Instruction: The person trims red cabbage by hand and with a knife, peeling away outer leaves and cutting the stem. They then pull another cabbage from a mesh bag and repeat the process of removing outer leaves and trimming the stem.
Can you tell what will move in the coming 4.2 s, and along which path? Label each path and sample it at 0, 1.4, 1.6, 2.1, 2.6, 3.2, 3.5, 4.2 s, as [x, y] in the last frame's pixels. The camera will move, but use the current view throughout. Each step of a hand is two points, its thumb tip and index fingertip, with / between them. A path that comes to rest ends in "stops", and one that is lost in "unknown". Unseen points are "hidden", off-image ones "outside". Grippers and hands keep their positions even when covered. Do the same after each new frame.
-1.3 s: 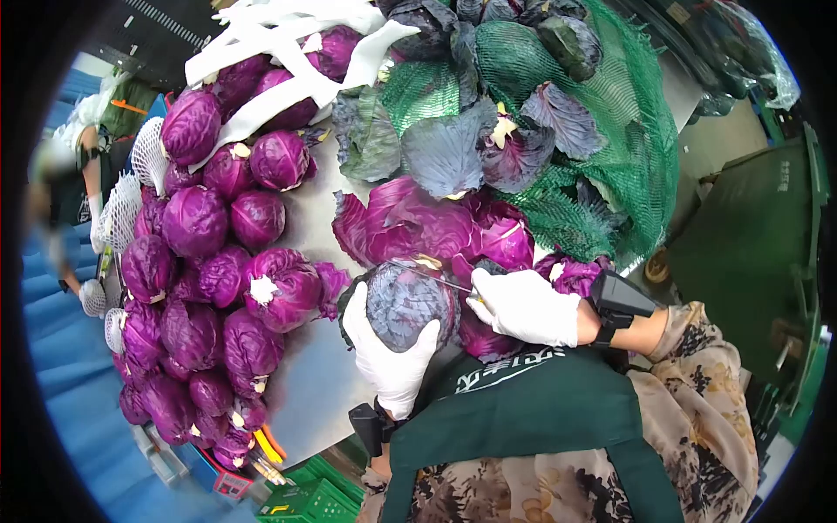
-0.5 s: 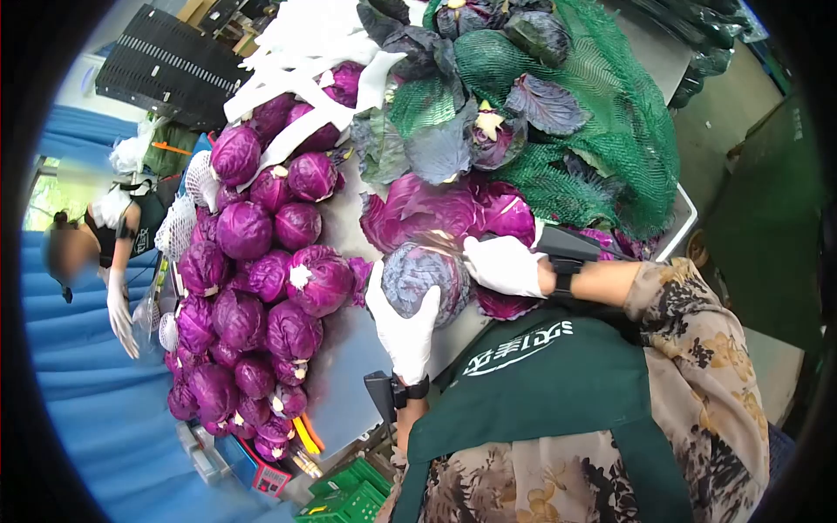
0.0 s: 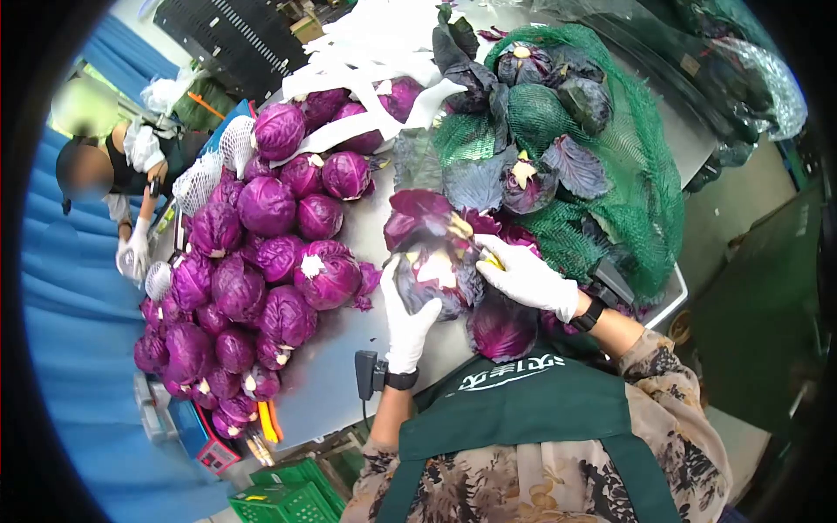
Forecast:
red cabbage: [435, 275] [449, 279] [450, 277] [460, 291] [455, 282] [469, 284] [450, 289] [425, 290]
curved knife with yellow handle: [479, 248] [453, 287] [453, 283] [503, 189] [460, 287] [465, 226] [470, 212] [498, 202]
left hand: [443, 299]/[395, 257] [465, 300]/[426, 245] [468, 303]/[431, 244] [477, 323]/[435, 264] [468, 299]/[432, 248] [477, 309]/[435, 248] [452, 311]/[412, 268] [432, 307]/[391, 278]
right hand: [477, 270]/[471, 248] [479, 292]/[454, 246] [476, 289]/[456, 247] [509, 201]/[499, 198] [489, 294]/[464, 242] [493, 217]/[484, 212] [499, 242]/[497, 214] [503, 226]/[505, 196]

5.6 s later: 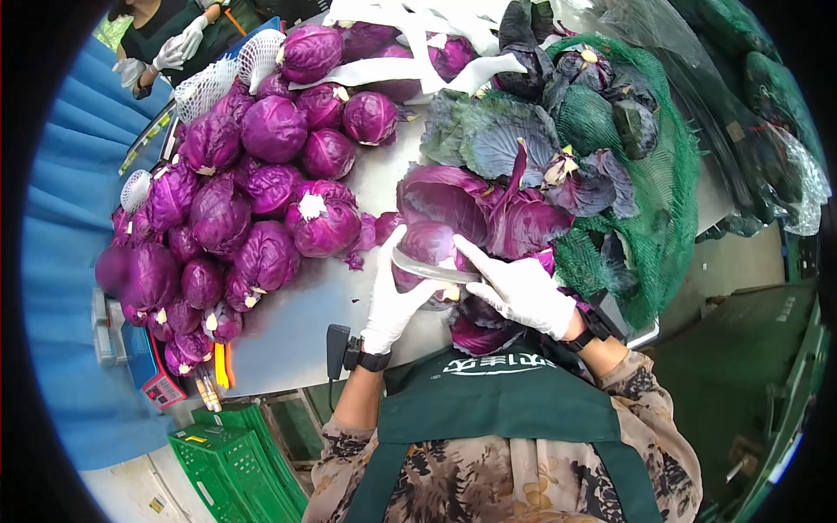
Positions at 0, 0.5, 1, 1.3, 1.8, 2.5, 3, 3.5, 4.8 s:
red cabbage: [429, 261] [430, 259] [441, 269] [438, 273] [441, 301] [420, 300] [434, 311] [418, 311] [409, 286]
curved knife with yellow handle: [447, 275] [442, 265] [480, 183] [451, 211] [442, 263] [506, 208] [429, 279] [474, 198] [423, 287]
left hand: [441, 284]/[401, 228] [440, 280]/[402, 227] [453, 294]/[410, 239] [436, 288]/[402, 240] [448, 321]/[415, 261] [416, 320]/[383, 266] [443, 334]/[413, 271] [419, 331]/[388, 269] [426, 311]/[376, 257]
right hand: [469, 291]/[464, 236] [457, 286]/[456, 228] [489, 214]/[479, 203] [474, 235]/[466, 201] [463, 294]/[452, 257] [488, 231]/[495, 194] [458, 288]/[447, 266] [490, 213]/[499, 213] [449, 300]/[441, 247]

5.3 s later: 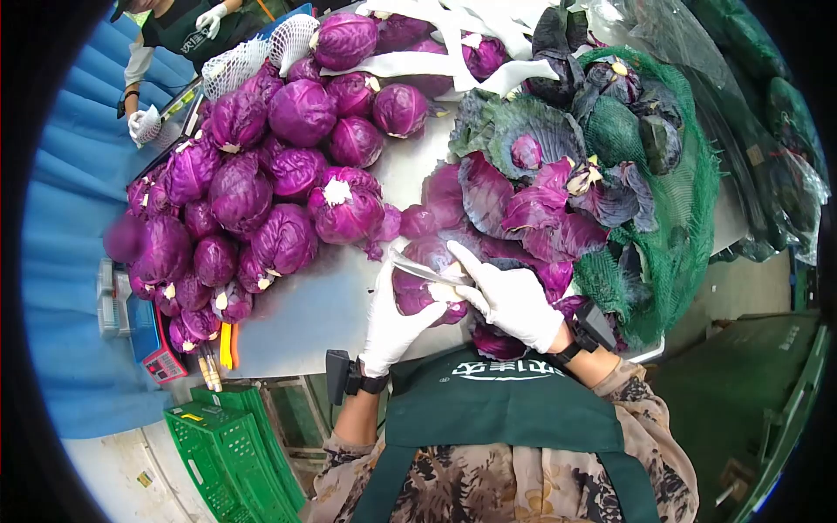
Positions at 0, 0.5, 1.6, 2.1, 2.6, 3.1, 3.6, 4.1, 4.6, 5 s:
red cabbage: [430, 278] [433, 285] [447, 291] [459, 287] [466, 287] [464, 292] [468, 289] [469, 289] [468, 291] [457, 315]
curved knife with yellow handle: [438, 276] [482, 197] [547, 220] [462, 278] [465, 274] [566, 209] [467, 304] [466, 295] [482, 261] [538, 206]
left hand: [444, 307]/[402, 246] [447, 317]/[408, 254] [465, 315]/[427, 255] [481, 313]/[451, 251] [485, 317]/[448, 253] [479, 326]/[437, 256] [488, 324]/[438, 255] [490, 322]/[443, 256] [487, 321]/[438, 256] [461, 352]/[429, 275]
right hand: [457, 296]/[457, 243] [488, 228]/[478, 214] [522, 238]/[541, 175] [476, 301]/[473, 271] [466, 307]/[475, 272] [542, 221]/[550, 213] [491, 323]/[493, 263] [491, 321]/[496, 267] [499, 293]/[497, 258] [523, 239]/[537, 242]

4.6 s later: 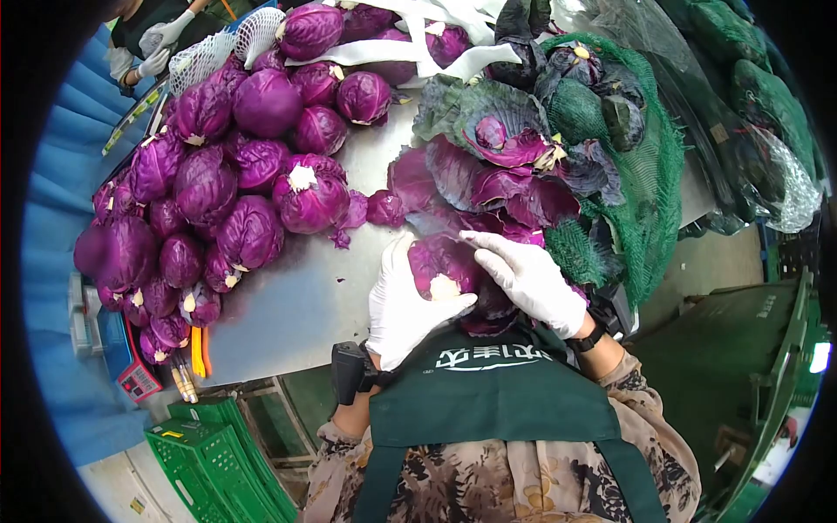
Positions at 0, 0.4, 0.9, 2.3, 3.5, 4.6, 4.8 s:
red cabbage: [442, 268] [432, 294] [376, 285] [440, 275] [415, 247] [418, 253] [418, 256]
curved knife with yellow handle: [454, 235] [506, 181] [488, 229] [529, 185] [423, 261] [430, 189] [419, 247]
left hand: [463, 299]/[408, 236] [440, 334]/[401, 254] [356, 278]/[347, 250] [444, 318]/[403, 238] [438, 286]/[381, 219] stops
right hand: [475, 266]/[469, 232] [493, 213]/[507, 216] [470, 249]/[475, 200] [514, 186]/[524, 174] [451, 277]/[442, 219] [456, 216]/[449, 183] [433, 271]/[431, 215]

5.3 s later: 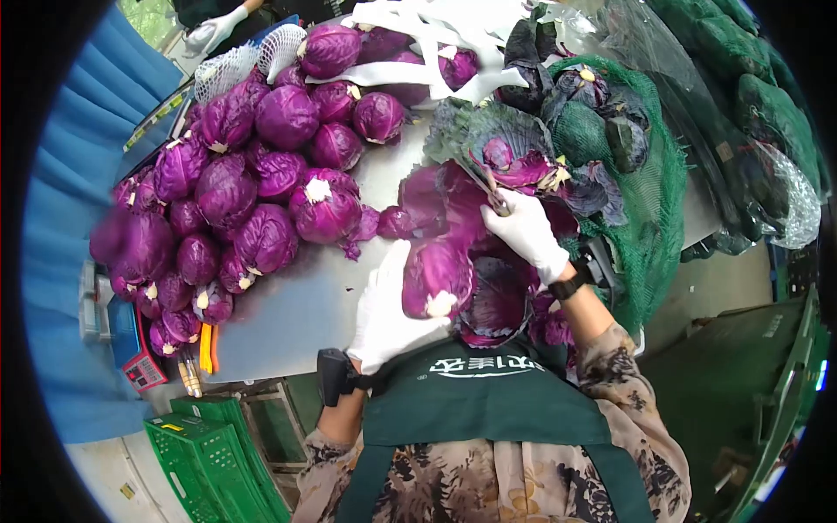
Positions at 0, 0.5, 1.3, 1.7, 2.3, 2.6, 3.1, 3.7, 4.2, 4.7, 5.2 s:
red cabbage: [437, 277] [414, 296] [427, 280] [430, 282] [437, 282] [438, 284] [439, 289] [416, 303] [387, 291] [403, 293] [360, 254]
curved knife with yellow handle: [489, 190] [532, 180] [454, 284] [442, 273] [468, 281] [474, 206] [543, 144] [423, 244] [432, 224] [465, 210] [531, 230]
left hand: [443, 314]/[400, 242] [424, 313]/[387, 260] [446, 306]/[444, 265] [446, 307]/[404, 229] [452, 308]/[419, 232] [456, 319]/[405, 231] [455, 323]/[419, 248] [423, 341]/[394, 269] [383, 339]/[347, 247] [396, 343]/[367, 239] [357, 299]/[322, 235]
right hand: [479, 214]/[489, 215] [510, 197]/[513, 194] [468, 287]/[450, 260] [470, 283]/[453, 250] [474, 277]/[457, 254] [476, 230]/[478, 226] [517, 177]/[515, 177] [438, 262]/[434, 248] [438, 289]/[420, 244] [458, 265]/[460, 257] [505, 284]/[504, 269]

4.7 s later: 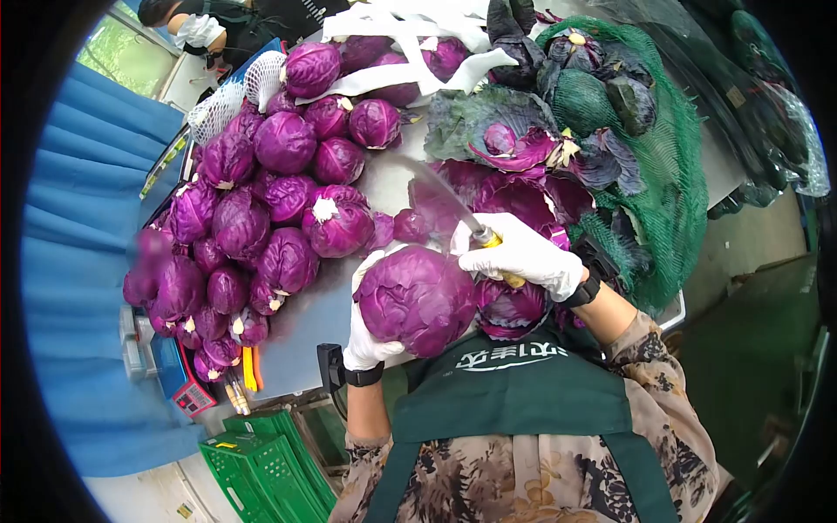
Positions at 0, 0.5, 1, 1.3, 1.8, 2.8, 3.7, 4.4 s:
red cabbage: [415, 299] [370, 266] [380, 256] [385, 256] [393, 262] [383, 260] [373, 249] [342, 243]
curved knife with yellow handle: [460, 209] [531, 220] [422, 229] [413, 218] [434, 221] [422, 208] [456, 218] [450, 199]
left hand: [410, 350]/[374, 251] [371, 311]/[334, 252] [415, 289]/[332, 240] [418, 287]/[344, 245] [421, 294]/[353, 247] [381, 304]/[335, 245] [372, 281]/[327, 241] [295, 280]/[333, 233]
right hand: [461, 266]/[463, 257] [510, 281]/[508, 264] [423, 276]/[419, 206] [440, 265]/[420, 208] [437, 255]/[432, 214] [434, 271]/[415, 196] [460, 277]/[468, 257] [443, 265]/[438, 211]

